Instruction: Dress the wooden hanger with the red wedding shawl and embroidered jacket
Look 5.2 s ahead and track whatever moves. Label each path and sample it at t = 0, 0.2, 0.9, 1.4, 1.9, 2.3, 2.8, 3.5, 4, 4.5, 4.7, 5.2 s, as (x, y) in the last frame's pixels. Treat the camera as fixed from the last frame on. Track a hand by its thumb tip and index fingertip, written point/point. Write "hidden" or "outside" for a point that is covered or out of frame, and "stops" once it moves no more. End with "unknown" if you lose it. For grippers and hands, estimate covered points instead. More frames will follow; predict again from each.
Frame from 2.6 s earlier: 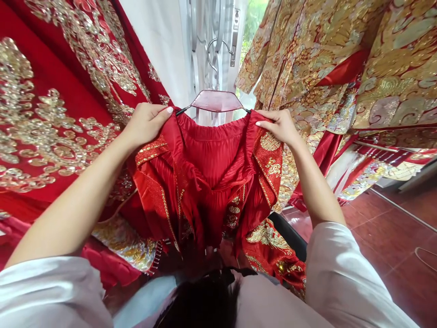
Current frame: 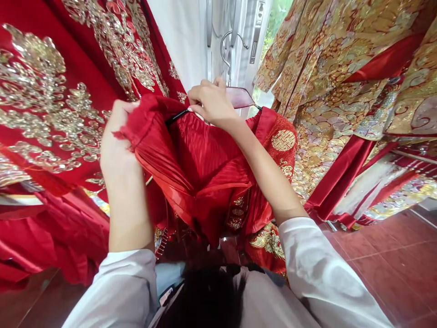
red pleated wedding shawl: (215, 182) (216, 181) (220, 171) (219, 171) (219, 166) stops
left hand: (135, 107)/(131, 115) (138, 77)/(134, 89) (198, 179)/(191, 182) (229, 205)/(223, 199) (220, 220)/(220, 220) (214, 220)/(216, 220) (219, 223)/(217, 229) (218, 221)/(220, 226) (220, 212)/(215, 205) (223, 207)/(225, 209) (224, 205)/(225, 208) (223, 199)/(224, 201)
right hand: (190, 108)/(196, 112) (188, 107)/(194, 110) (249, 183)/(253, 184) (239, 191)/(239, 202) (233, 218)/(241, 212) (236, 218)/(266, 212) (219, 221)/(220, 223) (221, 214)/(220, 220) (223, 200)/(220, 209) (225, 197)/(224, 203) (228, 186)/(224, 192) (225, 188)/(219, 195)

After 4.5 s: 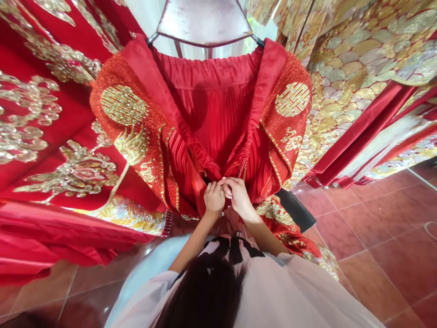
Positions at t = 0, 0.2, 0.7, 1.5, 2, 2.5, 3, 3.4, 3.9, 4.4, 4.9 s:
left hand: (221, 186)/(224, 187) (222, 185)/(224, 187) (220, 179)/(221, 180) (215, 171)/(219, 175) (222, 175)/(224, 175) (221, 176)/(219, 176) (217, 169)/(207, 166) (214, 154)/(213, 161) (229, 170)/(219, 154) (219, 167)/(216, 154) (216, 167)/(215, 160)
right hand: (222, 179)/(222, 185) (224, 167)/(219, 175) (221, 170)/(214, 178) (217, 170)/(214, 180) (218, 158)/(215, 169) (219, 165)/(215, 163) (216, 180)/(216, 183) (227, 149)/(232, 160) (229, 149)/(229, 160) (223, 161)/(232, 160) (219, 167)/(218, 171)

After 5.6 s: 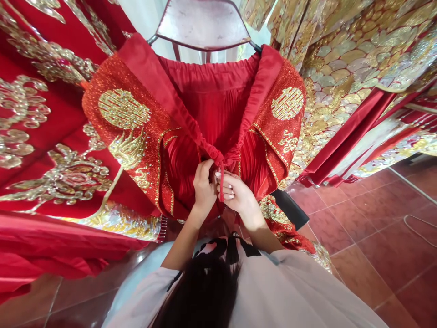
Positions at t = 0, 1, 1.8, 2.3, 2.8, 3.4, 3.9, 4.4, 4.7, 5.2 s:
left hand: (214, 171)/(215, 162) (213, 169)/(216, 167) (217, 166)/(216, 163) (215, 180)/(218, 178) (198, 176)/(203, 174) (212, 171)/(203, 165) (204, 177)/(201, 171) (205, 176)/(202, 171) (205, 179)/(204, 173) (175, 187)/(184, 193)
right hand: (216, 175)/(224, 179) (219, 165)/(218, 170) (226, 161)/(229, 167) (221, 170)/(217, 173) (213, 175)/(211, 176) (213, 179)/(213, 181) stops

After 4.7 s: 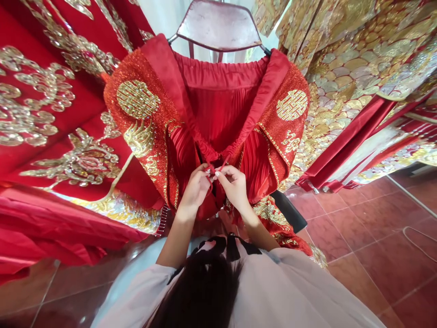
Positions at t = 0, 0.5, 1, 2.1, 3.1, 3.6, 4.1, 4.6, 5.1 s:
red pleated wedding shawl: (213, 141) (212, 140) (212, 139) (215, 140) (215, 148) (214, 154) (216, 154) (218, 153) (220, 151)
left hand: (208, 173)/(208, 168) (181, 178)/(188, 185) (143, 154)/(150, 157) (166, 107)/(160, 105) (225, 120)/(220, 103) (191, 113)/(193, 115) (217, 88)/(215, 93) (218, 106)/(217, 110) (202, 114)/(202, 115)
right hand: (216, 173)/(215, 174) (214, 174)/(215, 176) (224, 170)/(224, 172) (259, 125)/(258, 130) (237, 105)/(246, 109) (253, 117)/(252, 111) (231, 80)/(220, 86) (226, 103)/(212, 97) (239, 106)/(240, 114)

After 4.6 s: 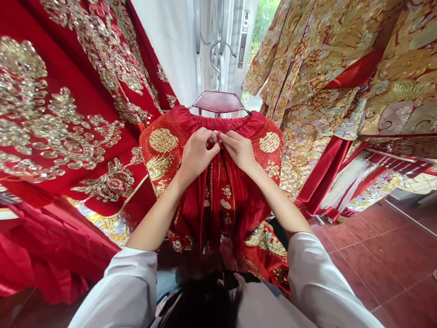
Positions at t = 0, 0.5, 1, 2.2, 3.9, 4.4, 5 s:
red pleated wedding shawl: (215, 178) (216, 177) (215, 175) (215, 174) (217, 155) stops
red gold-embroidered jacket: (268, 253) (268, 253) (268, 253) (268, 253) (268, 253) (268, 253) (270, 243)
left hand: (216, 144)/(216, 146) (205, 149)/(204, 150) (211, 141)/(208, 144) (193, 112)/(187, 99) unknown
right hand: (222, 142)/(213, 137) (232, 144)/(233, 148) (230, 136)/(233, 142) (265, 130)/(267, 117) (261, 112)/(271, 124) (279, 144)/(279, 128) (259, 214)/(258, 214)

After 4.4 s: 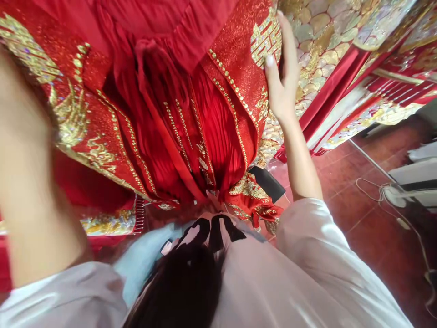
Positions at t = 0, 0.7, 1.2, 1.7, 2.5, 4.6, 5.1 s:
red gold-embroidered jacket: (254, 202) (252, 193) (256, 193) (244, 204) (154, 212) hidden hidden
right hand: (268, 59)/(268, 24) (240, 167)/(239, 167) (249, 184)/(248, 189) (238, 187)/(240, 194) (128, 167)/(159, 168) (114, 76)/(120, 89) outside

